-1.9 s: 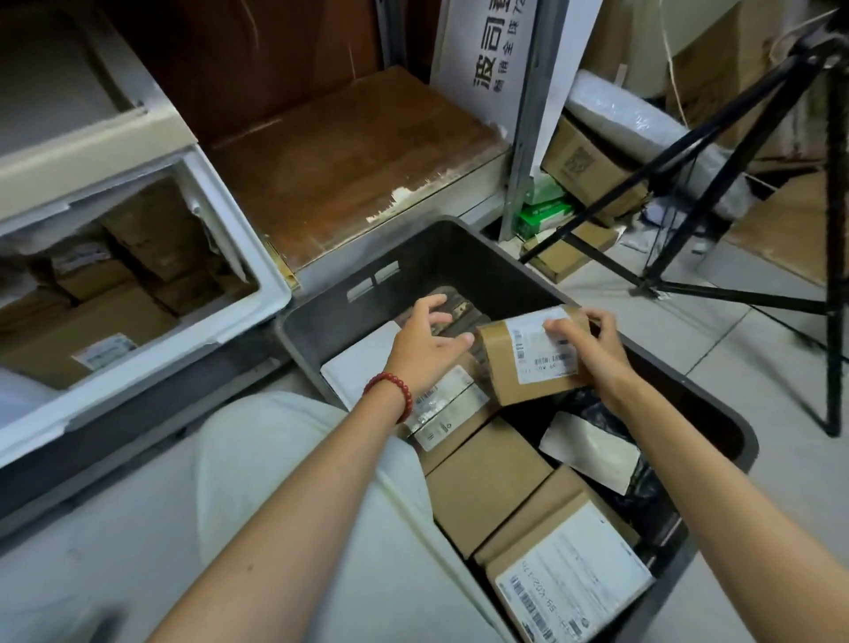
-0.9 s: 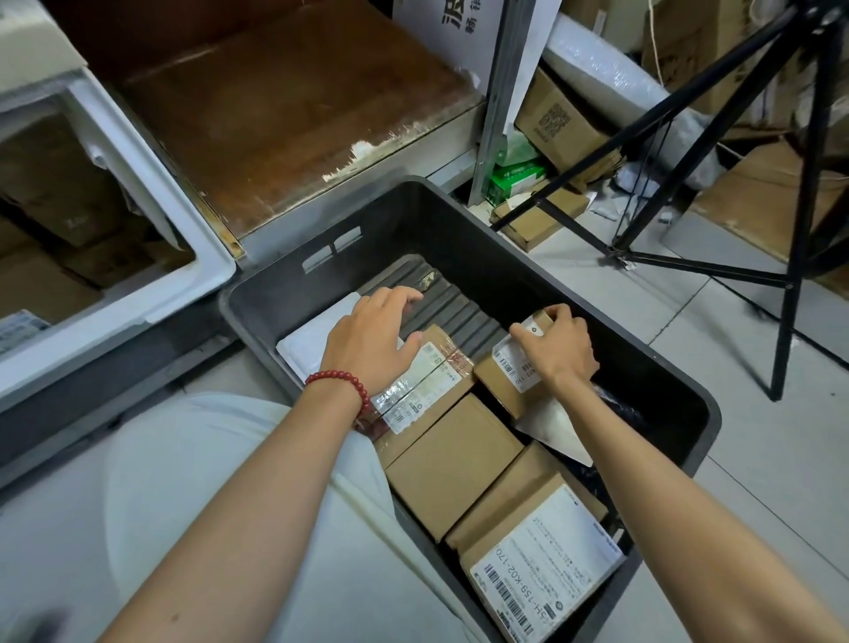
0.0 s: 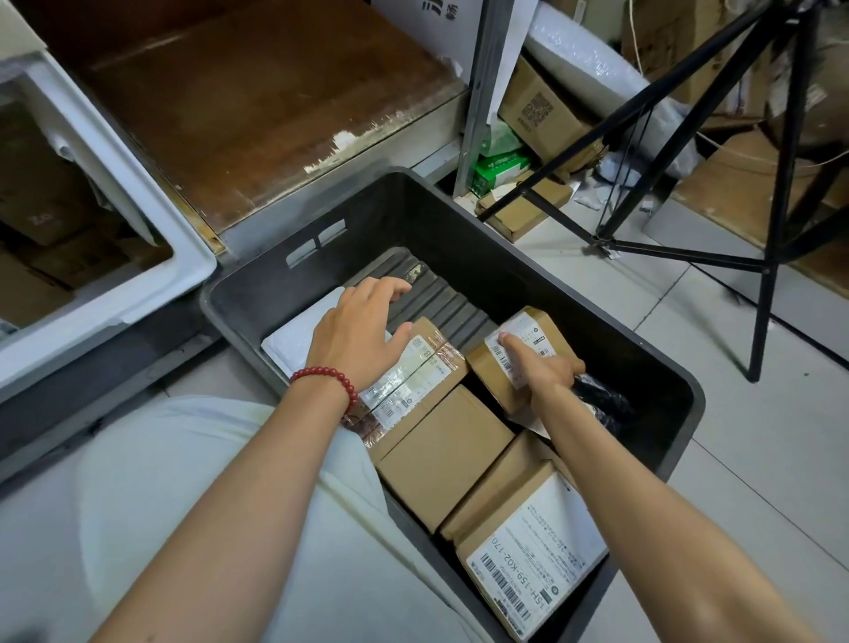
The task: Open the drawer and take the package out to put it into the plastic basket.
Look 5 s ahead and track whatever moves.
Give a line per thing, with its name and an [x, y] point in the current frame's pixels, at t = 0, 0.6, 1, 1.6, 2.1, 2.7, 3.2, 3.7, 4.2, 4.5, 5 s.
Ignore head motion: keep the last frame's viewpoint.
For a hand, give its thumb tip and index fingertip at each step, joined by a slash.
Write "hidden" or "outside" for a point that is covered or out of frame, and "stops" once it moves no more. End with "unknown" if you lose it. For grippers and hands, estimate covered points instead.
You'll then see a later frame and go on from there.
small cardboard box with white label: [523, 358] [533, 369] [503, 365] [507, 357] stops
white padded mailer: [96, 170] [96, 170] [96, 170] [96, 170] [96, 170] [96, 170] [96, 170] [42, 181] outside outside outside
left hand: [412, 315]/[406, 277] [391, 313]/[386, 276] [406, 311]/[399, 273] [252, 276]/[229, 240] outside outside outside outside outside outside outside
right hand: [503, 337]/[561, 359] [511, 353]/[581, 364] [490, 360]/[548, 364] [393, 376]/[418, 309] [308, 349]/[336, 292] outside/[39, 282] [1, 280]/[58, 200] outside/[20, 173] outside outside outside

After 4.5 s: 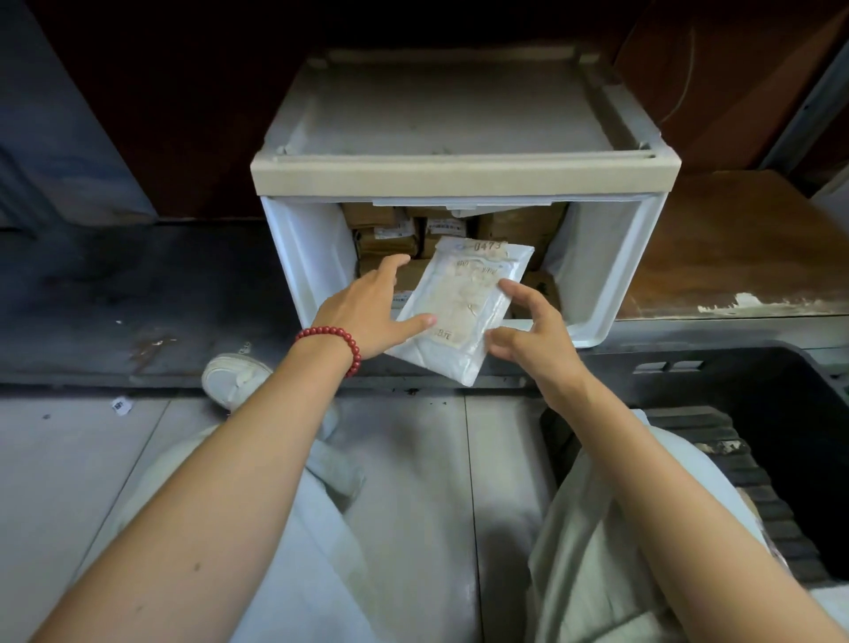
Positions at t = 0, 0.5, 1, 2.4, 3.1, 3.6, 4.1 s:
white padded mailer: [459, 308] [444, 303] [453, 306] [553, 321] [679, 413] [610, 429] [599, 438]
left hand: [438, 315]/[407, 250] [436, 316]/[404, 259] [454, 310]/[425, 282] [542, 289]/[531, 268] [626, 338]/[636, 306] [635, 329]/[649, 301] [618, 323]/[630, 293]
right hand: [485, 335]/[497, 283] [478, 338]/[486, 284] [491, 315]/[505, 302] [574, 308]/[583, 300] [710, 392]/[722, 392] [617, 429]/[648, 396] [604, 485]/[590, 418]

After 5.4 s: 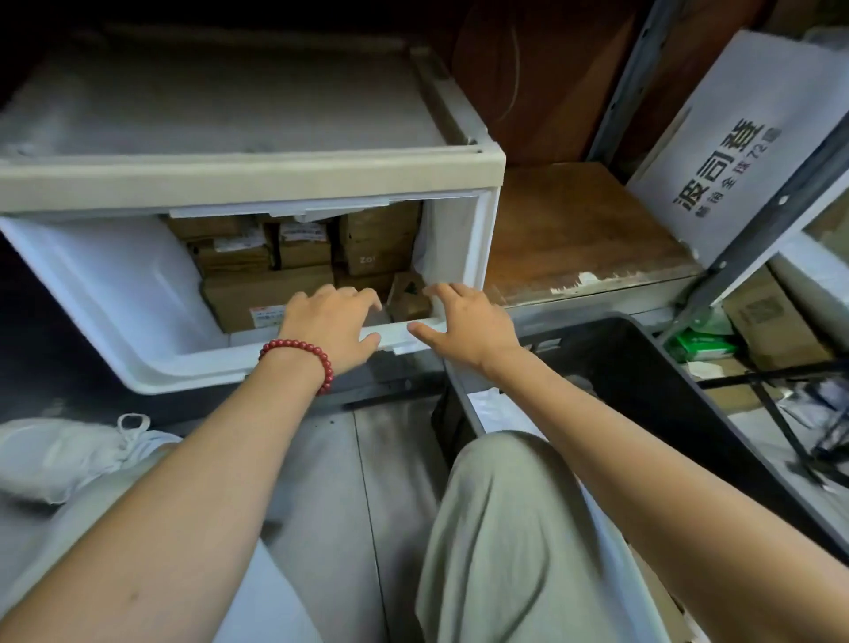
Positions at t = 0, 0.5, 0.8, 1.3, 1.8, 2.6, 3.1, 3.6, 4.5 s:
small cardboard box with green logo: [407, 296] [407, 296] [403, 293] [383, 294] [328, 291] [337, 300] [340, 291] [356, 290] [551, 409]
left hand: [383, 328]/[380, 297] [333, 295]/[326, 266] [324, 280]/[320, 252] [317, 281]/[314, 252] [309, 314]/[300, 275] [293, 288]/[286, 239] [316, 279]/[260, 238] [354, 310]/[303, 255] [557, 396]/[574, 344]
right hand: [408, 320]/[426, 283] [361, 314]/[393, 292] [382, 306]/[410, 288] [375, 300]/[385, 281] [344, 292]/[366, 274] [365, 336]/[358, 320] [343, 310]/[375, 303] [379, 317]/[413, 277] [569, 409]/[575, 397]

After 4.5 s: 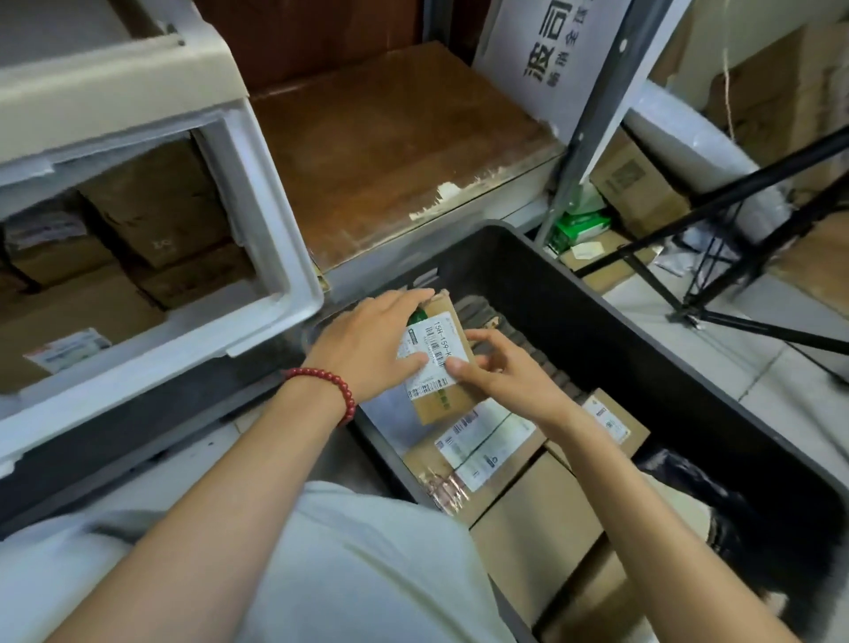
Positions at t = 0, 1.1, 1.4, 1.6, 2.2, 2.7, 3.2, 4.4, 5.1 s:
small cardboard box with green logo: [435, 358] [712, 479] [687, 494] [677, 486] [673, 493] stops
flat cardboard box with red-marked label: [69, 331] [69, 331] [69, 331] [69, 331] [69, 331] [69, 331] [69, 331] [82, 332] [103, 329]
left hand: [428, 350]/[433, 282] [652, 452]/[653, 402] [613, 442]/[617, 396] [611, 438]/[614, 392] [415, 356]/[392, 311] [91, 409]/[43, 350] outside [22, 389]/outside outside
right hand: [445, 360]/[455, 338] [717, 490]/[748, 475] [666, 504]/[739, 472] [665, 500]/[713, 456] [480, 359]/[507, 318] [78, 389]/[142, 326] [79, 362]/[105, 307] [87, 331]/[100, 274] [130, 297]/[110, 268]

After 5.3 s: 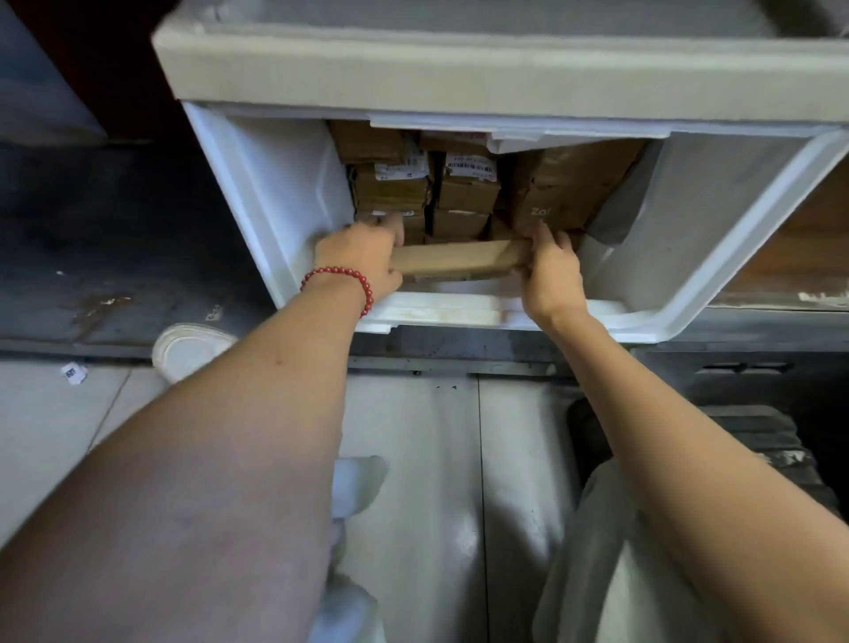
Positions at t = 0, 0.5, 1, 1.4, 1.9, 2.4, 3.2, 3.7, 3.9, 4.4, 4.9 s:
flat cardboard box with red-marked label: [458, 260] [546, 312] [567, 325] [506, 326] [537, 358] [588, 361] outside outside [826, 508] outside outside
left hand: [396, 267]/[397, 239] [438, 302]/[434, 261] [444, 287]/[446, 244] [390, 281]/[374, 216] [457, 293]/[420, 246] [487, 292]/[439, 254] [745, 444]/[740, 370] [711, 425]/[726, 374] [708, 416]/[717, 367] [622, 393]/[606, 341] [519, 319]/[499, 255]
right hand: [524, 263]/[522, 230] [617, 315]/[608, 276] [625, 314]/[673, 261] [600, 292]/[607, 263] [615, 281]/[609, 284] [614, 299]/[613, 302] outside [797, 482]/[797, 455] [750, 476]/[771, 448] [729, 458]/[742, 442] [575, 340]/[591, 298]

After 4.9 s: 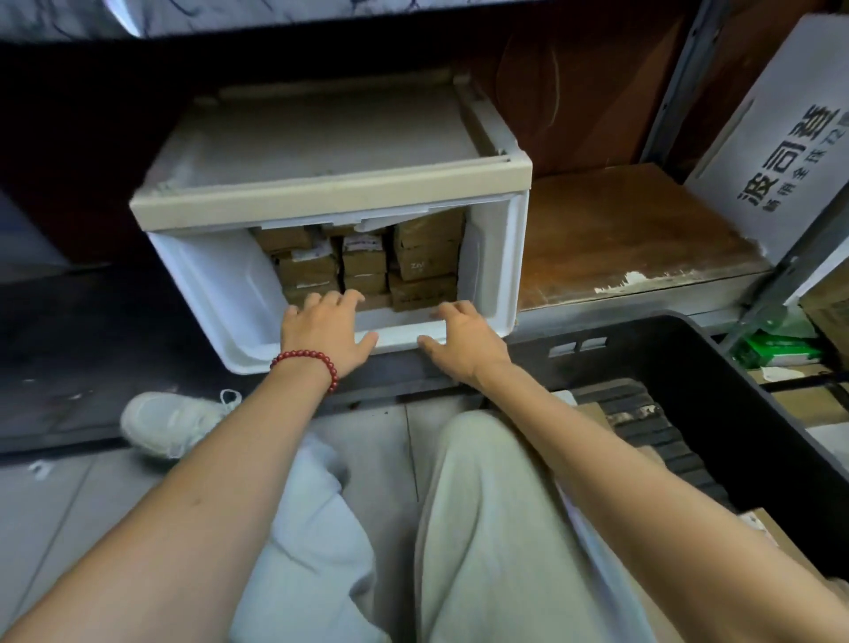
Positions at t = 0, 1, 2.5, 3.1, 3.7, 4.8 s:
narrow taped cardboard box with barcode label: [363, 253] [363, 253] [362, 286] [370, 308] [360, 312] [368, 318]
left hand: [376, 325]/[361, 290] [327, 286]/[316, 269] [304, 290]/[307, 254] [333, 342]/[311, 275] [344, 302]/[320, 273] [355, 292]/[308, 289]
right hand: [418, 334]/[431, 309] [352, 294]/[370, 263] [355, 292]/[387, 254] [389, 341]/[419, 289] [401, 365]/[426, 308] [426, 301]/[407, 305]

